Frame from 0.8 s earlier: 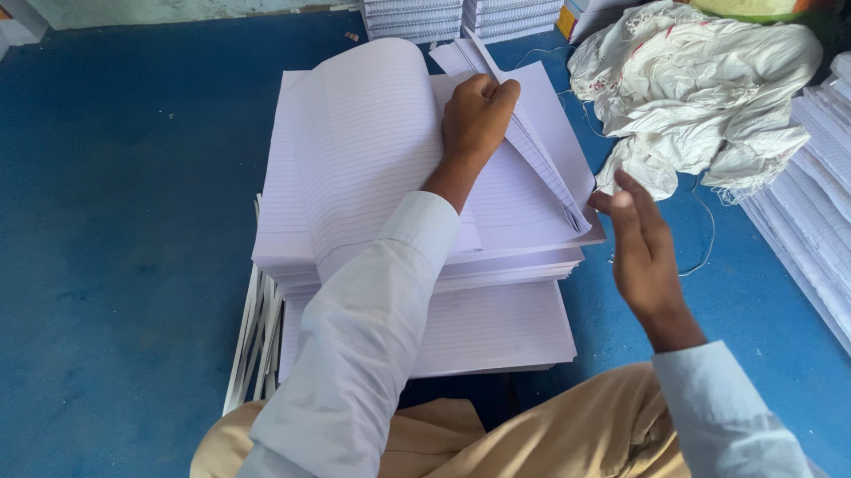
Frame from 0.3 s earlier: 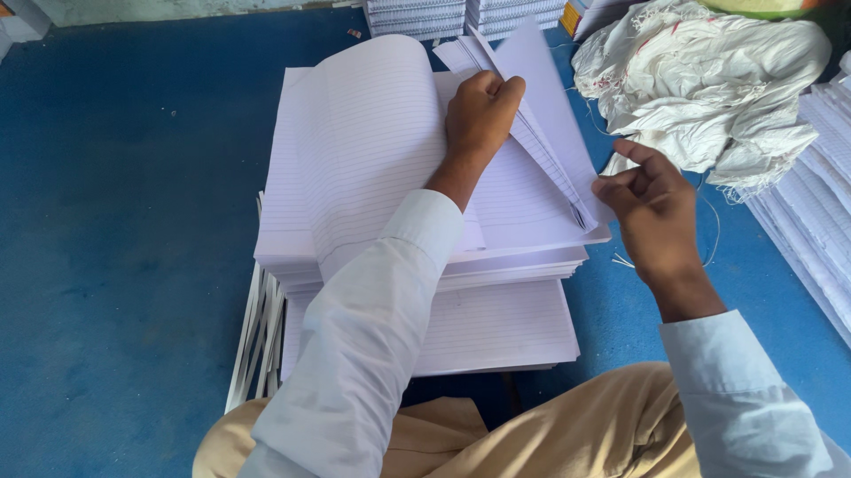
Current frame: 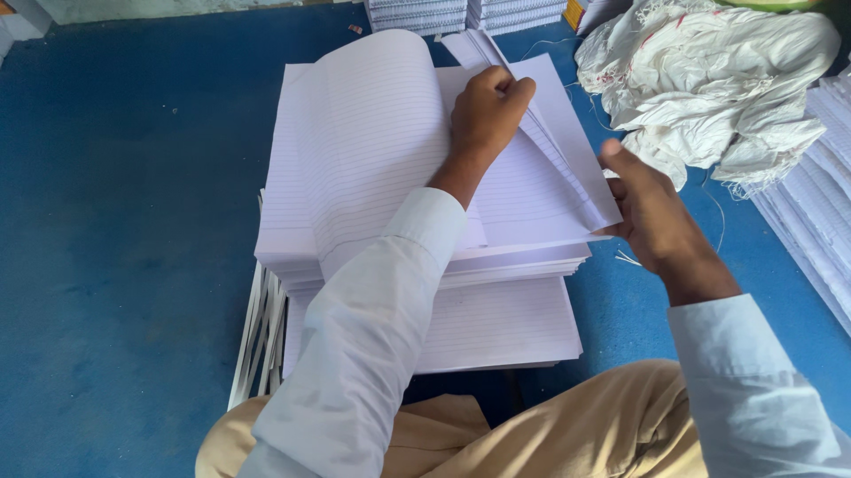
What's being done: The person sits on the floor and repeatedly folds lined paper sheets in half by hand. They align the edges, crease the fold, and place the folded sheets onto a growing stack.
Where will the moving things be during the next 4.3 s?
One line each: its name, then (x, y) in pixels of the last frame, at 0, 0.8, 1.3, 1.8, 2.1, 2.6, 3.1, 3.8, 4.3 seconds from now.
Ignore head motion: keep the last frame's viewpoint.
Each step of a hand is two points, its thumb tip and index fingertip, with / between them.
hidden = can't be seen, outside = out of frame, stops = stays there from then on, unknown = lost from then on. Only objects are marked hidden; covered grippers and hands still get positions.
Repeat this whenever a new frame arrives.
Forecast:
left hand: (527, 87)/(515, 104) (457, 128)/(429, 82) (438, 156)/(369, 124) (513, 140)/(451, 64) (552, 137)/(484, 41) (579, 111)/(518, 91) (551, 248)/(555, 203) (447, 207)/(484, 211) (253, 193)/(300, 212)
right hand: (612, 147)/(588, 163) (576, 192)/(564, 178) (574, 178)/(564, 177) (591, 151)/(571, 177) (605, 146)/(570, 175) (601, 154)/(575, 163) (591, 166)/(573, 168) (582, 149)/(572, 153) (584, 183)/(579, 178)

